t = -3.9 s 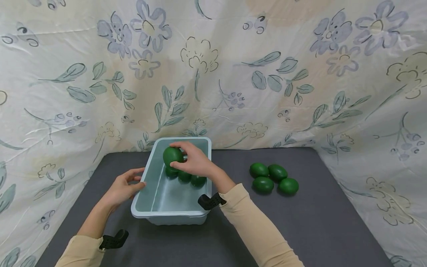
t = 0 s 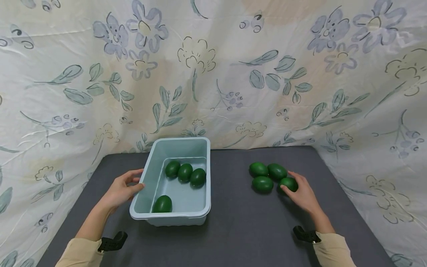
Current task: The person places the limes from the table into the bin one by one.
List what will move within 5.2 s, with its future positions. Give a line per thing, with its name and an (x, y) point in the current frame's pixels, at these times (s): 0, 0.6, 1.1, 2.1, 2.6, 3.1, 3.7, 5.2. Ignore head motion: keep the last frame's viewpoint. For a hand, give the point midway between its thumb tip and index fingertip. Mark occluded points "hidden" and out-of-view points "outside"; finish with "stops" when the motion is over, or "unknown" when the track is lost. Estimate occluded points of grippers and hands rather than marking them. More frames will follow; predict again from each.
green lime: (288, 185) (288, 185) (289, 185) (284, 174) (273, 169) (262, 165) (249, 160) (211, 152)
right hand: (287, 179) (287, 181) (288, 181) (282, 171) (271, 165) (261, 160) (247, 156) (207, 149)

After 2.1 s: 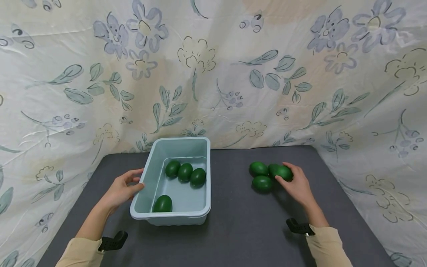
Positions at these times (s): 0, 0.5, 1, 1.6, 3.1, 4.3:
green lime: (284, 174) (273, 169) (262, 164) (249, 160) (210, 152) (178, 159)
right hand: (282, 170) (271, 164) (261, 160) (247, 156) (207, 149) (174, 157)

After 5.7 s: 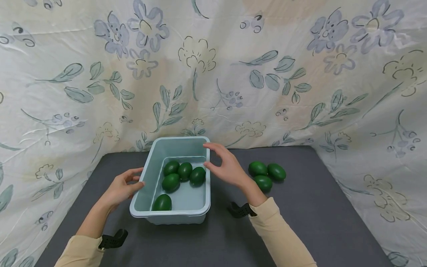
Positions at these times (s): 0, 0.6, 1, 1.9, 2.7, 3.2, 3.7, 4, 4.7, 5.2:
green lime: (263, 183) (263, 183) (263, 183) (263, 183) (261, 183) (261, 182) (261, 176) (260, 173) (246, 165) (235, 159)
right hand: (205, 155) (237, 155) (251, 158) (262, 177) (261, 181) (261, 180) (261, 174) (259, 171) (245, 164) (233, 157)

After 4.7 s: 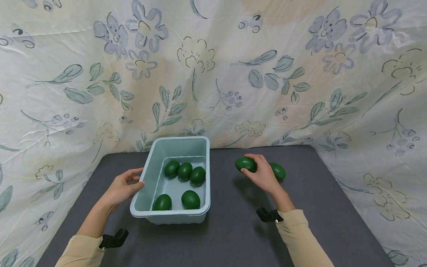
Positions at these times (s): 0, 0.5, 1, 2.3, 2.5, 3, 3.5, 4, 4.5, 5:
green lime: (246, 165) (234, 158) (223, 153) (187, 153) (182, 155) (173, 158) (170, 182) stops
right hand: (245, 163) (233, 157) (222, 151) (185, 152) (180, 152) (171, 156) (172, 153) (188, 153) (212, 158) (239, 161)

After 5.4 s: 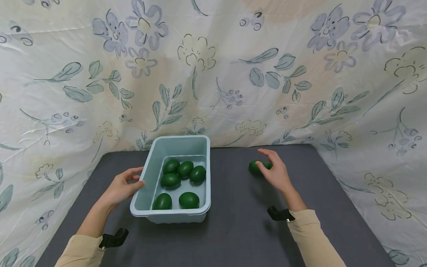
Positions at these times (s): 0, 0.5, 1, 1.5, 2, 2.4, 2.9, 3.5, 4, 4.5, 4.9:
green lime: (277, 171) (277, 171) (277, 171) (276, 170) (276, 170) (278, 169) (279, 165) (276, 159) (264, 156) (251, 154) (240, 151)
right hand: (259, 157) (275, 160) (278, 165) (276, 166) (277, 167) (279, 166) (279, 163) (275, 155) (263, 152) (249, 151) (238, 149)

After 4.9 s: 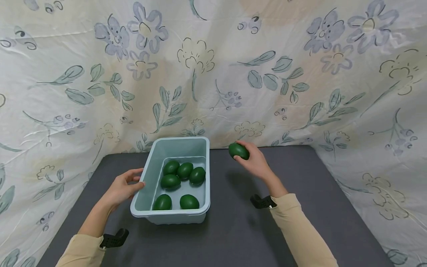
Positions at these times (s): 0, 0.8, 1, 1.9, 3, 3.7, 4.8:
green lime: (239, 151) (220, 150) (214, 149) (192, 152) (186, 187) stops
right hand: (237, 150) (218, 147) (212, 147) (189, 150) (195, 151) (228, 151) (261, 159)

